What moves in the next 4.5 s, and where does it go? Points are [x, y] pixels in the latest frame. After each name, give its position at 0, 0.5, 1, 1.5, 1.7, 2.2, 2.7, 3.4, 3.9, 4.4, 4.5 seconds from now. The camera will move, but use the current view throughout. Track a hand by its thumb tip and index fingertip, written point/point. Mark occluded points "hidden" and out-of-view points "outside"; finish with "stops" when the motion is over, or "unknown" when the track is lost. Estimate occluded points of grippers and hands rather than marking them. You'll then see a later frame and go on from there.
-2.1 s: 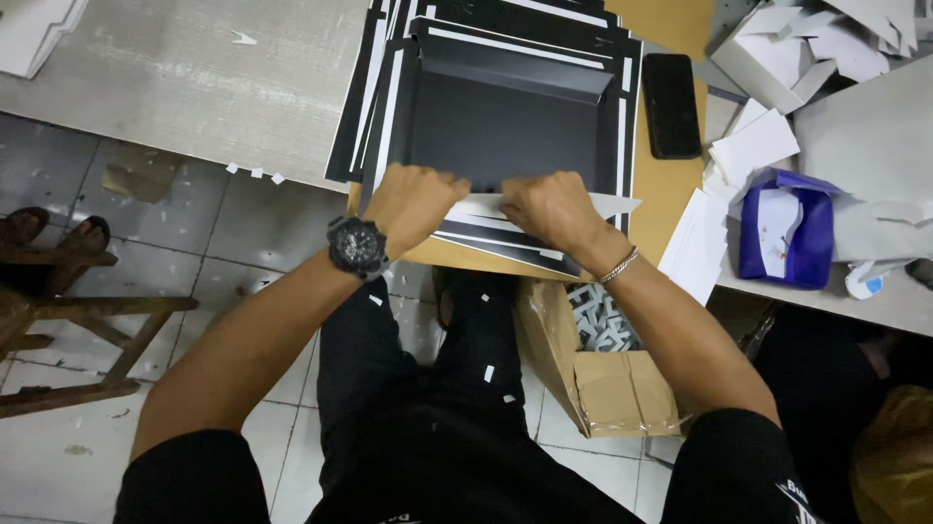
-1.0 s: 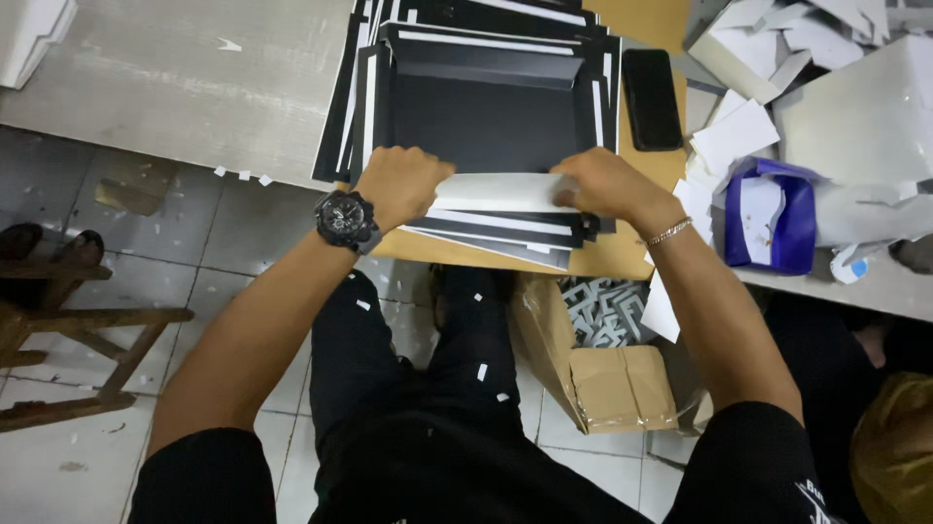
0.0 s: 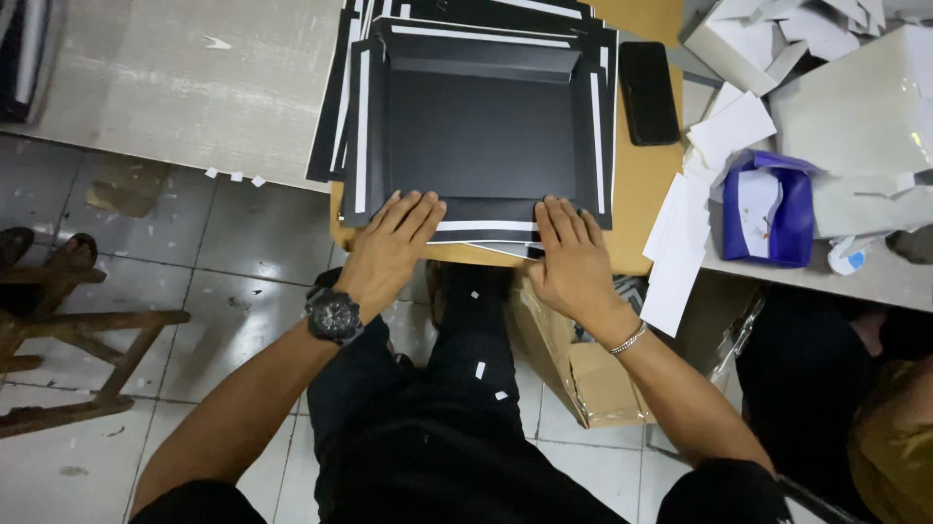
left hand: [420, 235]/[445, 204] [423, 230]/[445, 201] [400, 231]/[431, 203] [399, 231]/[420, 201] [402, 229]/[420, 202] [400, 231]/[416, 204] [404, 232]/[419, 204] [430, 190]/[430, 176] [425, 194]/[420, 198] [417, 222]/[431, 203] [403, 239]/[430, 205]
right hand: [542, 257]/[537, 207] [461, 243]/[469, 196] [544, 239]/[559, 203] [471, 201]/[487, 194] [432, 193]/[457, 181] [514, 195]/[542, 186] [575, 195]/[607, 185] [483, 194]/[482, 180] [478, 193]/[485, 187] [528, 202]/[520, 197] [531, 222]/[520, 199]

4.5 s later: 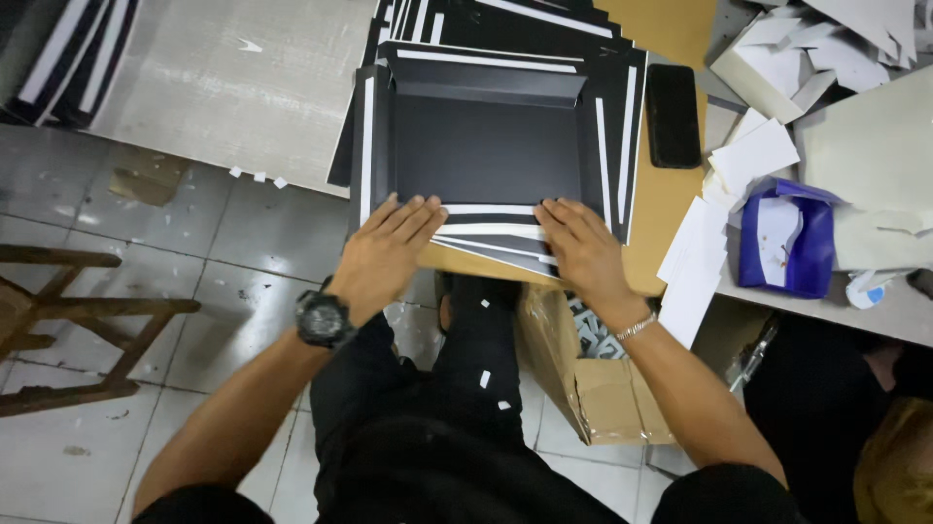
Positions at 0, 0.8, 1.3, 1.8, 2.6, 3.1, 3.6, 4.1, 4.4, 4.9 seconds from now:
black and white cardboard box blank: [484, 146] [487, 147] [490, 148] [492, 165] [486, 173] [448, 173] [469, 161] [509, 145] [515, 139] [508, 127]
left hand: [417, 245]/[446, 213] [422, 238]/[447, 205] [418, 245]/[441, 208] [398, 246]/[378, 225] [378, 242]/[371, 228] [382, 229]/[314, 191] [492, 248]/[524, 219] [551, 198]/[577, 177] [589, 239]/[604, 189] [573, 224]/[602, 184]
right hand: [545, 233]/[535, 210] [482, 250]/[489, 203] [569, 232]/[582, 202] [600, 246]/[620, 238] [577, 270]/[574, 275] [561, 267]/[552, 267] [556, 282]/[559, 248] [630, 235]/[640, 220] [619, 201]/[642, 193] [633, 200]/[661, 188]

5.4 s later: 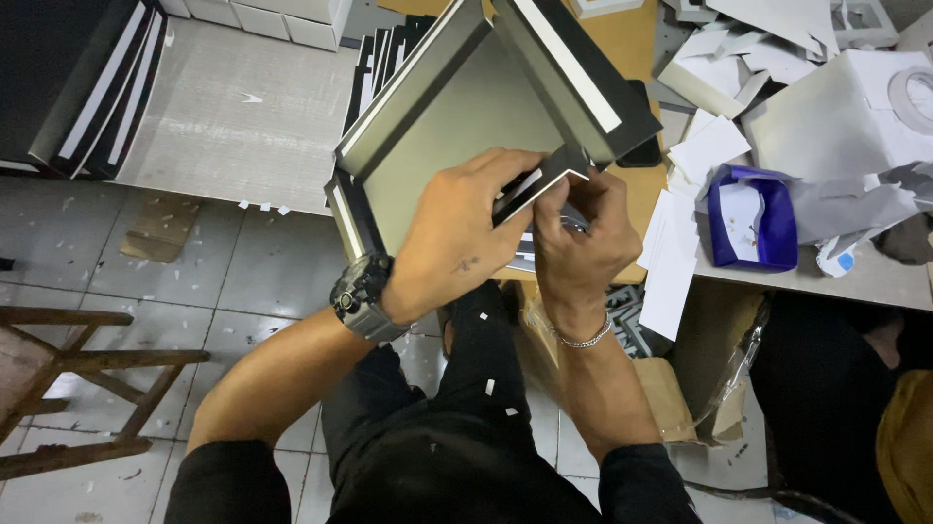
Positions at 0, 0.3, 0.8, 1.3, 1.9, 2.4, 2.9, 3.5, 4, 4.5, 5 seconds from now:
black and white cardboard box blank: [466, 128] [422, 136] [350, 189] [177, 463] outside [171, 471] [189, 483] [205, 474] [210, 474] [216, 475] [228, 464]
left hand: [532, 195]/[548, 159] [455, 186]/[474, 159] [385, 215]/[417, 185] [202, 429]/[189, 348] [149, 486]/[148, 445] [206, 457]/[224, 426] [246, 458]/[259, 437] [262, 457]/[277, 433] [275, 446]/[285, 433] [283, 454]/[286, 430] [295, 440]/[304, 410]
right hand: [566, 175]/[578, 173] [538, 234]/[543, 238] [439, 217]/[441, 147] [219, 290]/[222, 278] [183, 429]/[182, 391] [247, 415]/[238, 401] [292, 421]/[289, 400] [306, 424]/[302, 396] [323, 405]/[313, 384] [325, 403]/[315, 385] [313, 417]/[312, 398]

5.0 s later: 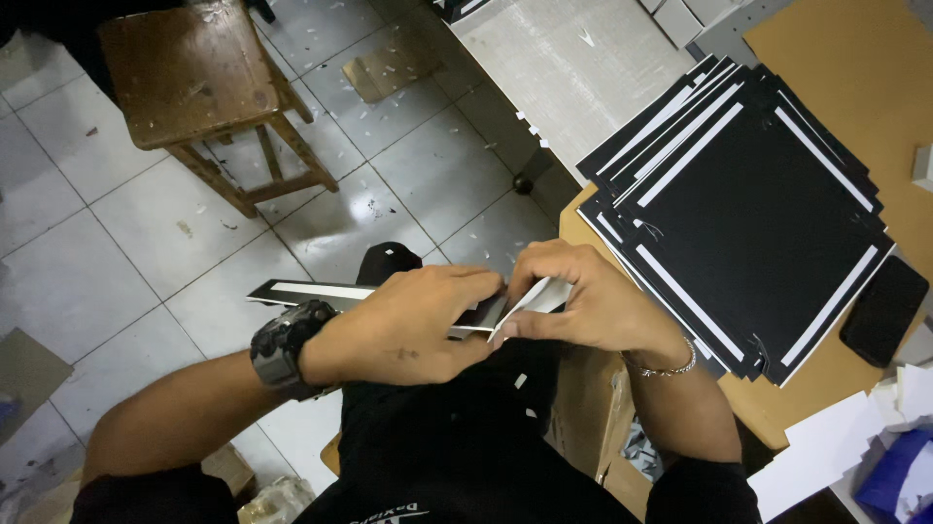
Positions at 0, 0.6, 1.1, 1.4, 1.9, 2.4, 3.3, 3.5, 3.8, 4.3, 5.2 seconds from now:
black and white cardboard box blank: [423, 309] [451, 325] [436, 338] [397, 388] [382, 239] [423, 278] [401, 308] [399, 305] [400, 299] [443, 246] [464, 275]
left hand: [489, 337]/[496, 318] [506, 341]/[494, 347] [481, 336]/[474, 333] [478, 331]/[469, 337] [276, 291]/[298, 222] [258, 203]/[240, 158] [455, 266]/[429, 259] [452, 257]/[427, 256] [446, 252]/[425, 255] [382, 251]/[389, 256] [413, 295]/[418, 291]
right hand: [502, 330]/[513, 316] [494, 344]/[498, 298] [500, 325]/[505, 298] [502, 306]/[506, 284] [564, 212]/[544, 167] [499, 221]/[495, 221] [463, 249]/[453, 247] [462, 246]/[457, 246] [464, 241]/[462, 246] [506, 249]/[537, 210] [456, 281]/[484, 265]

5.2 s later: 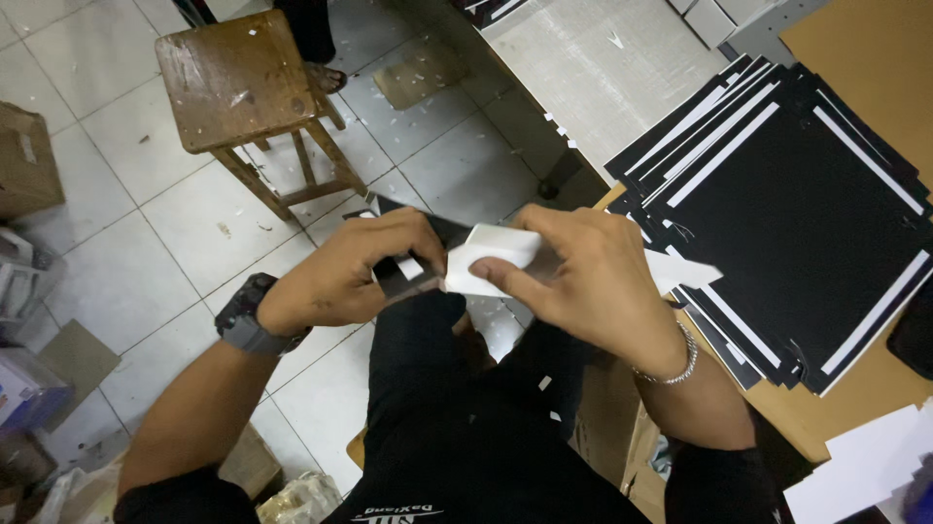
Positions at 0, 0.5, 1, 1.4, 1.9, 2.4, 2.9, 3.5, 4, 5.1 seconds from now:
black and white cardboard box blank: [496, 262] [506, 264] [510, 275] [516, 286] [510, 283] [511, 284] [508, 261] [431, 229] [444, 274] [420, 235]
left hand: [445, 280]/[451, 276] [438, 312]/[438, 297] [428, 319]/[424, 308] [420, 326]/[424, 312] [418, 333]/[423, 319] [442, 331]/[427, 322] [427, 279]/[414, 283] [294, 347]/[309, 283] [467, 228]/[451, 232] [401, 219]/[407, 223]
right hand: [487, 267]/[515, 253] [464, 291]/[515, 288] [450, 300]/[513, 299] [444, 302]/[501, 299] [441, 298]/[499, 307] [451, 297]/[503, 305] [438, 259]/[466, 260] [573, 179]/[576, 172] [523, 166]/[552, 130] [509, 257]/[507, 256]

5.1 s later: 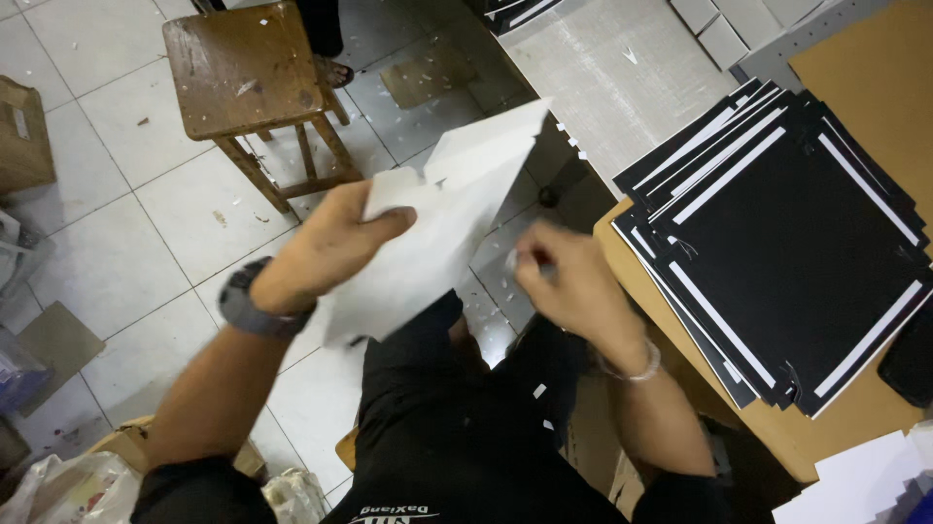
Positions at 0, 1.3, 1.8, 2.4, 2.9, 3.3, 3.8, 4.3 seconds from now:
black and white cardboard box blank: [430, 233] [465, 315] [434, 304] [439, 316] [443, 294] [432, 284] [459, 314] [474, 291]
left hand: [412, 216]/[417, 220] [467, 311]/[472, 316] [483, 348]/[484, 333] [497, 340]/[485, 340] [498, 338]/[490, 336] [491, 330]/[485, 327] [488, 327]/[477, 332] [396, 291]/[406, 273]
right hand: [518, 260]/[516, 259] [499, 330]/[513, 325] [513, 359]/[519, 347] [515, 363]/[519, 346] [516, 363]/[523, 343] [509, 354]/[515, 324] [513, 326]/[509, 310] [598, 269]/[589, 222]

